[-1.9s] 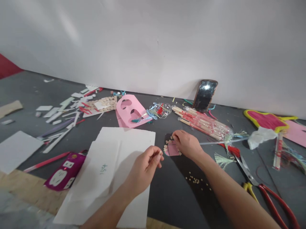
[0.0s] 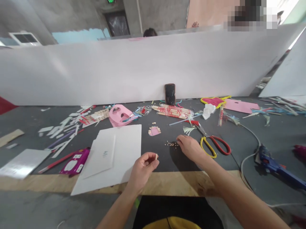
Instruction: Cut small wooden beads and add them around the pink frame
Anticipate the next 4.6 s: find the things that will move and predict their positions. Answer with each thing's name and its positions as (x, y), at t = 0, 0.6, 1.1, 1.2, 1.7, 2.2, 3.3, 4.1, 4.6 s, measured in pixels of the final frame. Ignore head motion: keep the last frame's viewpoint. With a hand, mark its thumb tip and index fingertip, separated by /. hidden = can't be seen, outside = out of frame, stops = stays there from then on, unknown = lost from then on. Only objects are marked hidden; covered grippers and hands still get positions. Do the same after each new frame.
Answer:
scissors with red and yellow handles: (207, 137) (207, 138) (231, 138) (221, 141) (182, 146) (182, 149) (191, 145) (182, 150) (181, 151)
small wooden stick piece: (157, 156) (167, 148) (170, 138) (170, 138) (162, 141) (164, 144) (170, 141) (164, 142) (164, 143)
left hand: (161, 159)/(158, 158) (169, 151)/(169, 149) (173, 139)/(172, 139) (171, 139)/(171, 139) (167, 141)/(168, 140) (168, 144)/(170, 144) (170, 142)/(171, 144) stops
right hand: (181, 141)/(179, 142) (209, 145)/(211, 140) (230, 142)/(220, 133) (211, 147)/(209, 135) (178, 149)/(178, 139) (179, 151)/(178, 142) (183, 148)/(185, 138) (176, 156)/(178, 143) (176, 155)/(177, 144)

